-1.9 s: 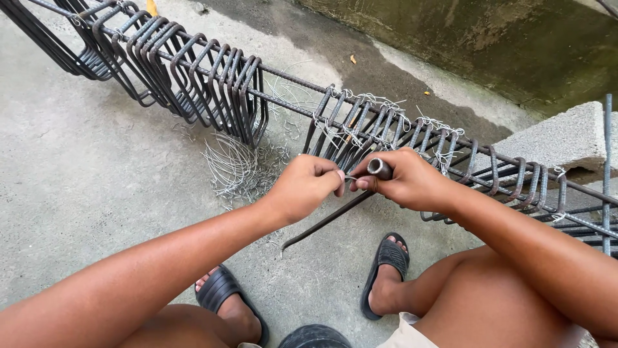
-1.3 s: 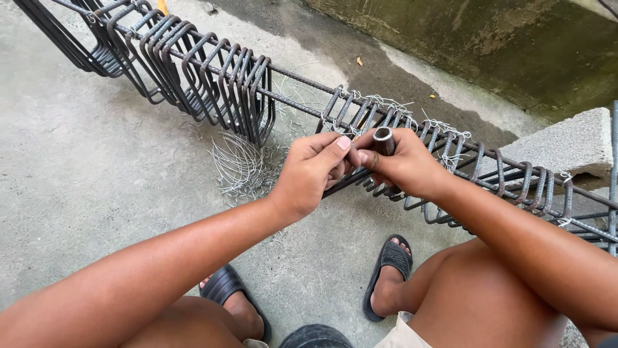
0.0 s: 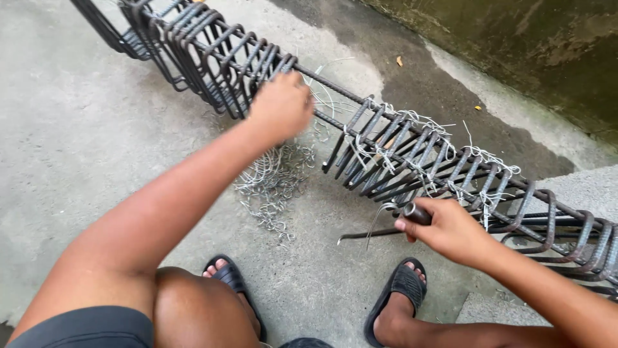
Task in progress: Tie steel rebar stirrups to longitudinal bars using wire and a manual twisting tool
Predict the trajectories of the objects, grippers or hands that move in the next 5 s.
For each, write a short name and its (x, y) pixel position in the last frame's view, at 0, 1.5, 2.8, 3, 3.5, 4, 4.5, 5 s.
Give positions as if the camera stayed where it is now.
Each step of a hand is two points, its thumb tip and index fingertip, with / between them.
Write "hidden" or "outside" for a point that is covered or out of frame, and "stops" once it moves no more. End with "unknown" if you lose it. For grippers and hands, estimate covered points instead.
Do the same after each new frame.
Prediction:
T-handle wire twisting hook: (388, 230) (421, 244) (462, 225) (453, 210) (500, 179) (484, 184) (465, 193) (547, 187)
bent tie wire strands: (380, 213) (407, 233) (435, 202) (422, 196) (397, 217) (398, 220) (400, 214) (382, 217)
rectangular rebar stirrup: (288, 97) (330, 129) (335, 135) stops
left hand: (310, 100)/(301, 96) (338, 104)/(327, 108) (435, 239)/(420, 256) (419, 227)/(404, 258) (387, 233)/(365, 248) (388, 231)/(367, 234) (392, 223)/(373, 220) (373, 225)/(355, 223)
right hand: (400, 228)/(407, 234) (431, 249)/(442, 253) (456, 227)/(454, 223) (446, 215)/(443, 207) (555, 161)/(552, 152) (506, 211)/(505, 188) (494, 238)/(474, 231) (596, 199)/(597, 184)

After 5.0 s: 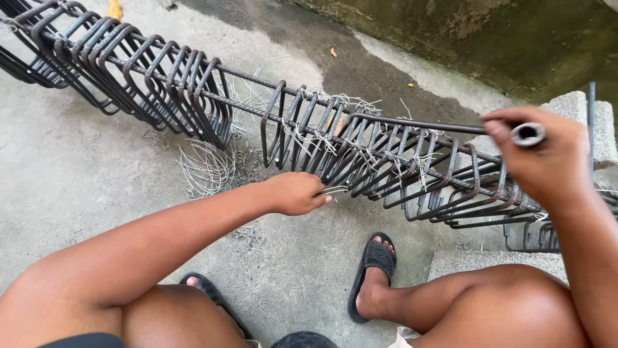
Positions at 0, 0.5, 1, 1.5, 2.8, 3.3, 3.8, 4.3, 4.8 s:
T-handle wire twisting hook: (454, 128) (540, 124) (536, 123) (513, 126) (478, 126) (496, 120) (494, 116) (493, 116) (506, 113)
bent tie wire strands: (334, 189) (310, 187) (308, 183) (306, 182) (299, 177) stops
left hand: (327, 198)/(312, 201) (304, 196)/(290, 199) (302, 193)/(287, 196) (301, 191)/(285, 195) (294, 187)/(276, 193) stops
right hand: (490, 129)/(488, 116) (604, 81)/(604, 78) (593, 84)/(604, 77) (567, 88)/(570, 76) (528, 91)/(512, 71) (560, 81)/(546, 61) (561, 82)/(549, 59) (558, 85)/(550, 60) (569, 79)/(563, 61)

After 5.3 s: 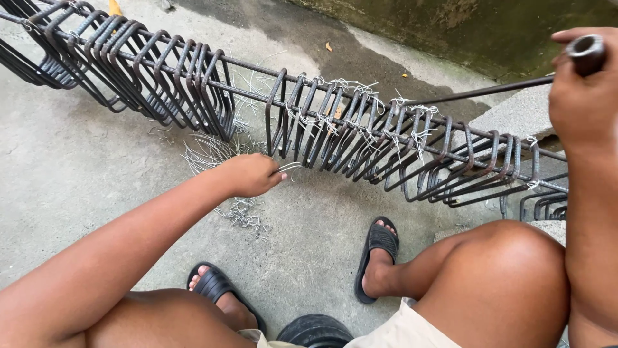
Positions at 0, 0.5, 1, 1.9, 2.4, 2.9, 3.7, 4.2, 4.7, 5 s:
T-handle wire twisting hook: (507, 87) (477, 103) (474, 110) (399, 199) (337, 116) (367, 115) (392, 117) (416, 115) (376, 114) (379, 90)
bent tie wire strands: (289, 166) (289, 167) (286, 168) (421, 224) (378, 127) (360, 166) (345, 189) (338, 186) (340, 185) (336, 182)
left hand: (286, 175)/(268, 184) (285, 176)/(270, 180) (281, 176)/(265, 183) (399, 228)/(394, 235) (366, 137)/(382, 146) (348, 183)/(340, 196) (330, 203)/(318, 216) (323, 196)/(317, 209) (323, 196)/(318, 209) (316, 194)/(314, 206)
right hand: (563, 55)/(566, 38) (526, 69)/(518, 60) (511, 90)/(495, 84) (411, 169)/(389, 154) (395, 175)/(386, 155) (405, 146)/(401, 136) (420, 141)/(427, 151) (447, 135)/(458, 150) (404, 138)/(414, 150) (412, 113)/(424, 126)

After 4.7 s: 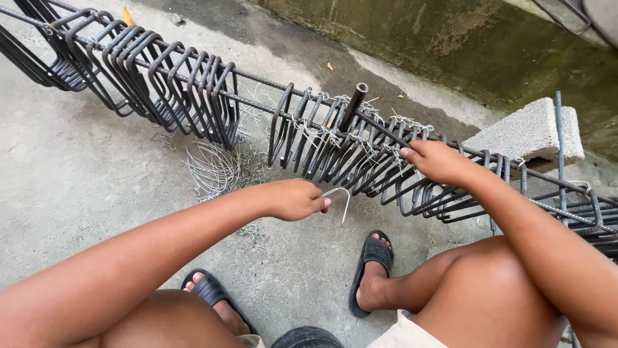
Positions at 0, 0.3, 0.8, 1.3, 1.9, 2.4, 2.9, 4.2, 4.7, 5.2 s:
T-handle wire twisting hook: (380, 127) (383, 104) (426, 91) (374, 97) (356, 138) (377, 142) (360, 107) (347, 114) (339, 121) (335, 129)
bent tie wire strands: (344, 191) (340, 188) (344, 186) (337, 125) (327, 150) (354, 142) (325, 113) (313, 120) (310, 119) (308, 124)
left hand: (327, 201)/(321, 214) (321, 198)/(317, 210) (322, 194)/(312, 206) (318, 141)/(302, 166) (313, 161)/(309, 180) (330, 161)/(322, 174) (305, 132)/(308, 135) (310, 128)/(312, 114) (296, 123)/(305, 120) (297, 118)/(307, 117)
right hand: (405, 151)/(414, 163) (414, 127)/(424, 141) (410, 79)/(414, 97) (344, 100)/(342, 120) (338, 139)/(340, 160) (362, 135)/(363, 154) (340, 104)/(341, 118) (330, 103)/(327, 116) (322, 110)/(322, 123) (320, 122)/(317, 138)

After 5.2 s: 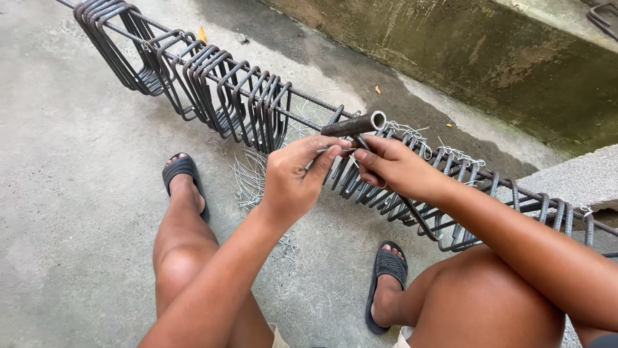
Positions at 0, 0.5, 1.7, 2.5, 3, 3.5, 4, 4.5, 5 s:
T-handle wire twisting hook: (374, 157) (379, 151) (383, 156) (419, 157) (457, 178) (436, 212) (457, 221) (449, 228) (447, 303)
bent tie wire strands: (348, 150) (359, 149) (350, 152) (313, 148) (319, 138) (326, 121) (328, 129) (314, 112) (299, 122)
left hand: (338, 145)/(348, 146) (353, 156)/(361, 150) (347, 154)/(352, 153) (316, 143)/(314, 157) (322, 125)/(319, 135) (329, 119)/(328, 130) (329, 120)/(326, 131) (318, 101)/(315, 109) (300, 112)/(296, 111)
right hand: (359, 149)/(354, 163) (363, 147)/(355, 159) (361, 153)/(355, 159) (408, 114)/(408, 146) (464, 143)/(458, 187) (431, 200)/(443, 223) (458, 196)/(455, 238) (450, 214)/(436, 250) outside/(441, 303)

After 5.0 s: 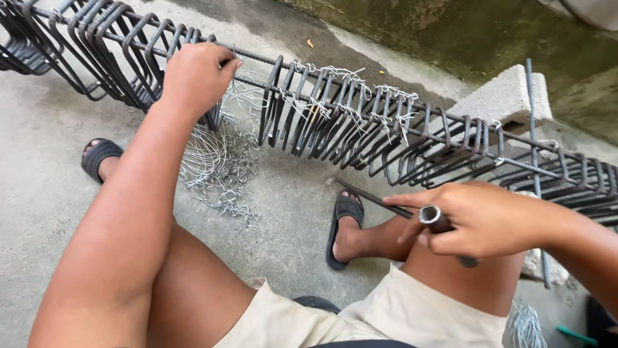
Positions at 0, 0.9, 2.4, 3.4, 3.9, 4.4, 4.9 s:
T-handle wire twisting hook: (401, 211) (381, 176) (351, 147) (336, 126) (316, 132) (313, 127) (308, 119)
bent tie wire strands: (235, 72) (237, 45) (249, 71) (257, 77) (260, 79) (258, 77) (257, 72)
left hand: (234, 61)/(228, 60) (239, 33)/(238, 31) (242, 59)/(239, 73) (241, 65)/(244, 74) (249, 53)/(249, 60) (244, 57)/(245, 67) (247, 49)/(247, 59)
right hand: (446, 240)/(396, 214) (422, 185)/(398, 186) (378, 180)/(394, 177) (362, 173)/(359, 153) (328, 186)/(344, 180) (326, 168)/(318, 169) (328, 159)/(315, 154)

